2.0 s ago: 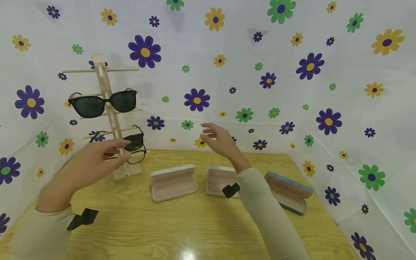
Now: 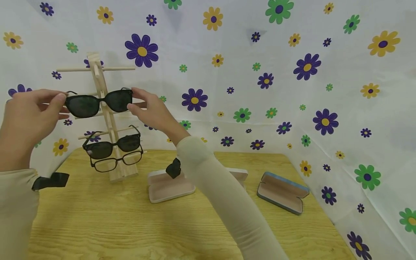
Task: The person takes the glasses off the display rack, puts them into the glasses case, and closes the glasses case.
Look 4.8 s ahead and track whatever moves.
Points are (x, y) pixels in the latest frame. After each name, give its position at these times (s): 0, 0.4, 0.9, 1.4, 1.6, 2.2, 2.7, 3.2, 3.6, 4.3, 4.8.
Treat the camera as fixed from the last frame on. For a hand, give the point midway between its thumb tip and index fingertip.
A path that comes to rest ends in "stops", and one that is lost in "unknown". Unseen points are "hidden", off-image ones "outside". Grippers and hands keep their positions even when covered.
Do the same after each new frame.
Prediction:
black sunglasses: (100, 102) (98, 99) (103, 100) (121, 113) (127, 117) (147, 127) (163, 141) (174, 151) (181, 158) (191, 168) (194, 172)
left hand: (69, 95) (66, 91) (68, 88) (89, 102) (97, 107) (122, 118) (141, 132) (153, 143) (162, 151) (173, 161) (177, 165)
right hand: (134, 98) (133, 95) (142, 93) (158, 102) (164, 106) (181, 117) (192, 130) (200, 140) (206, 146) (214, 156) (216, 160)

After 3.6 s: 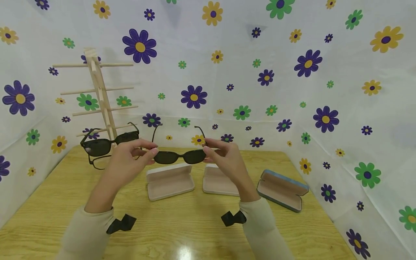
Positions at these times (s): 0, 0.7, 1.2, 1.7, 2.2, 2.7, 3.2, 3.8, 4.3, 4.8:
black sunglasses: (180, 156) (190, 166) (193, 170) (194, 173) stops
left hand: (161, 149) (172, 158) (176, 163) stops
right hand: (206, 144) (213, 154) (215, 158) (216, 161) (215, 162) (215, 161) (214, 163) stops

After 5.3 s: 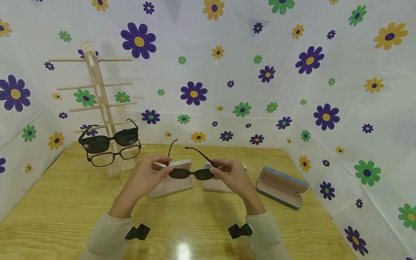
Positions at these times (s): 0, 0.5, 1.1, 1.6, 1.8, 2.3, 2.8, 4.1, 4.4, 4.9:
black sunglasses: (192, 173) (191, 174) (191, 175) (190, 175) (190, 175) (190, 175) (190, 176) (178, 176) (174, 177) (173, 179)
left hand: (175, 163) (174, 162) (172, 161) (175, 164) (176, 165) (175, 168) (175, 170) (164, 173) (161, 176) (159, 178)
right hand: (211, 165) (211, 167) (210, 169) (209, 169) (209, 169) (209, 167) (209, 167) (199, 167) (196, 168) (194, 170)

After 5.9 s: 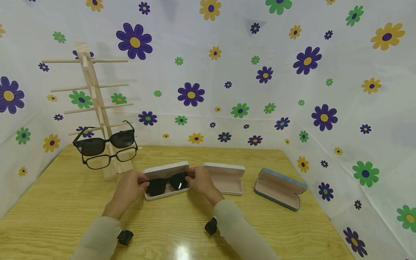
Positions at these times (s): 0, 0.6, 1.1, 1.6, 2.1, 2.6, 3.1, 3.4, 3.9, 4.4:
left hand: (152, 182) (152, 182) (152, 182) (152, 182) (152, 182) (152, 182) (152, 182) (152, 182) (148, 182) (147, 168)
right hand: (188, 174) (188, 174) (188, 174) (188, 175) (188, 175) (187, 175) (187, 174) (187, 175) (188, 175) (189, 165)

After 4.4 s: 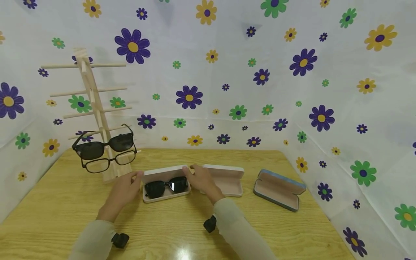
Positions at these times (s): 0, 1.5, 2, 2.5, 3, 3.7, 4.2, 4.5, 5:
left hand: (146, 171) (151, 174) (152, 175) (152, 178) (152, 179) (152, 181) (152, 182) (151, 190) (151, 190)
right hand: (188, 167) (186, 168) (186, 169) (186, 172) (186, 172) (187, 173) (187, 175) (189, 180) (189, 180)

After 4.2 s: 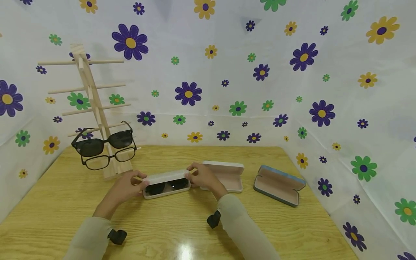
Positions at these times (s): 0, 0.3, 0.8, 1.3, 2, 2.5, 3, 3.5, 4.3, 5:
black sunglasses with a lens sticker: (105, 142) (105, 142) (105, 142) (105, 142) (105, 142) (105, 142) (106, 143) (104, 143) (115, 148) (143, 159)
left hand: (152, 179) (151, 187) (152, 187) (149, 177) (105, 153) (78, 141) (79, 140) (78, 142) (88, 146) (121, 156)
right hand: (187, 172) (189, 176) (189, 177) (185, 168) (169, 140) (148, 136) (135, 138) (134, 137) (146, 136) (171, 148)

